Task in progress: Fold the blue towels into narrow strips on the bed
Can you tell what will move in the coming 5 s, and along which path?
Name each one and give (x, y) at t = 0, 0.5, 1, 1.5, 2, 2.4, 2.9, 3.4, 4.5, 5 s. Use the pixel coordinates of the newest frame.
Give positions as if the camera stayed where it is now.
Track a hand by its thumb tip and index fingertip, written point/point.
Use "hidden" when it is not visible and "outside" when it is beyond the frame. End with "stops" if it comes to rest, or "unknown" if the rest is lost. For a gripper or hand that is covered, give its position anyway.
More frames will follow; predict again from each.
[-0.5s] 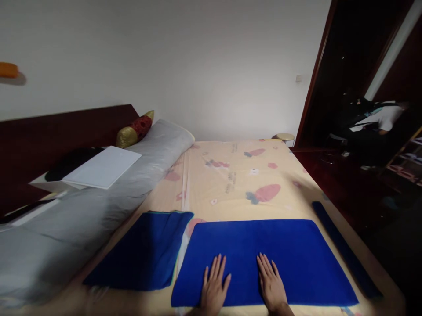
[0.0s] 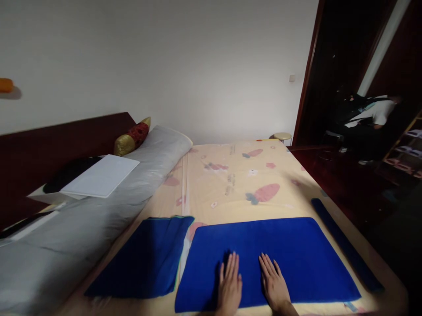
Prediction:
blue towel: (260, 258) (260, 258) (260, 258) (260, 258) (260, 258) (260, 258) (260, 258) (260, 258) (260, 258) (259, 250)
left hand: (235, 276)/(239, 257) (258, 276)/(259, 258) (257, 275)/(259, 257) (238, 277)/(236, 260) (247, 263)/(247, 247) (213, 261)/(209, 248) (242, 238)/(243, 226) (209, 237)/(205, 227) (258, 225)/(254, 221) (256, 222)/(254, 221)
right hand: (263, 275)/(259, 258) (277, 272)/(277, 254) (289, 270)/(288, 253) (293, 270)/(293, 254) (270, 262)/(267, 246) (310, 255)/(312, 240) (262, 241)/(259, 229) (303, 231)/(306, 220) (245, 242)/(244, 234) unknown

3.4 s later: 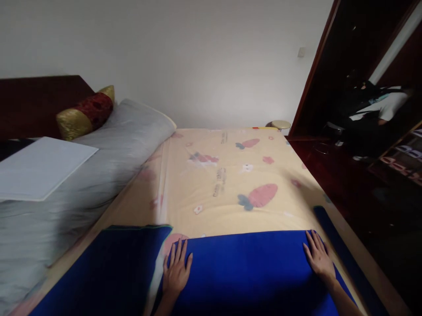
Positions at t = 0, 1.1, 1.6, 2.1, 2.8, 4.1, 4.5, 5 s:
blue towel: (251, 276) (251, 276) (251, 265) (252, 277) (243, 288) (248, 262) (249, 263) (249, 268)
left hand: (191, 255)/(186, 241) (253, 240)/(247, 234) (250, 236)/(247, 235) (226, 216)/(226, 220) outside unknown
right hand: (304, 247)/(307, 233) (236, 270)/(235, 258) unknown

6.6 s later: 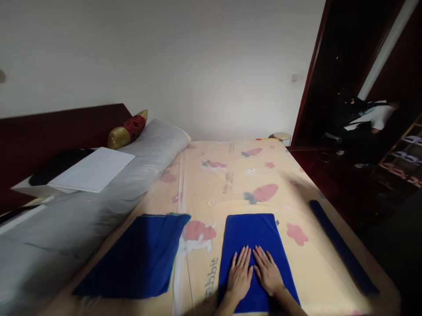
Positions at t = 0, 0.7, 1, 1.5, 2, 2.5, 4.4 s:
left hand: (248, 266)/(249, 250) (239, 230)/(238, 218) (234, 228)/(233, 217) (236, 225)/(234, 214) (240, 224)/(240, 213) (246, 228)/(247, 216) (247, 280)/(253, 263)
right hand: (258, 267)/(256, 250) (259, 230)/(259, 218) (263, 226)/(266, 216) (261, 226)/(264, 214) (255, 224)/(257, 214) (252, 229)/(252, 216) (254, 281)/(251, 267)

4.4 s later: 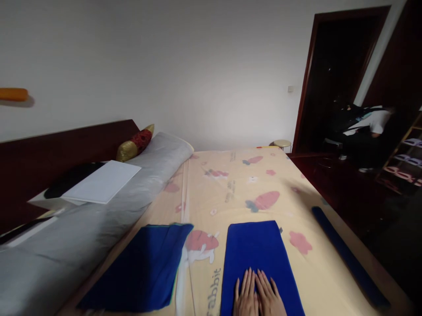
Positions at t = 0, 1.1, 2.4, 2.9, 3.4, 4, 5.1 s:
left hand: (251, 296)/(257, 276) outside (238, 309)/(234, 302) (233, 312)/(233, 304) outside/(246, 303) (232, 315)/(237, 311) (221, 307)/(225, 303)
right hand: (258, 296)/(254, 280) outside (306, 306)/(306, 306) outside/(246, 307) outside/(288, 301) (295, 308)/(299, 313) (300, 303)/(295, 297)

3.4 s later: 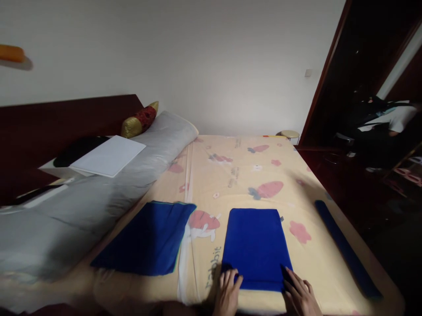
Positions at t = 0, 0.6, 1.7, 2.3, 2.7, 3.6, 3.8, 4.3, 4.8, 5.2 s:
left hand: (232, 287)/(242, 276) (229, 285)/(234, 282) (219, 278)/(223, 274) (240, 278)/(246, 270) (235, 281)/(238, 278) (243, 277)/(252, 262) (246, 282)/(252, 266) (231, 284)/(239, 274) (227, 275)/(233, 268) (247, 275)/(254, 269)
right hand: (287, 296)/(281, 279) (287, 286)/(291, 290) (292, 282)/(288, 277) (267, 281)/(265, 274) (276, 283)/(276, 283) (270, 279)/(265, 262) (267, 283)/(265, 264) (279, 290)/(270, 276) (287, 277)/(284, 267) (268, 276)/(261, 271)

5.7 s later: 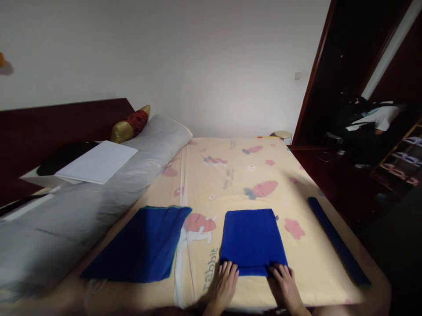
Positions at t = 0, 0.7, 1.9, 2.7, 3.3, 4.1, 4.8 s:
left hand: (235, 273)/(237, 266) (245, 271)/(251, 260) (223, 280)/(234, 267) (238, 267)/(242, 252) (235, 264)/(237, 249) (226, 262)/(233, 255) (230, 264)/(237, 249)
right hand: (273, 279)/(268, 269) (261, 272)/(253, 263) (285, 278)/(274, 264) (269, 265)/(265, 252) (269, 259)/(270, 245) (277, 260)/(273, 257) (267, 262)/(266, 247)

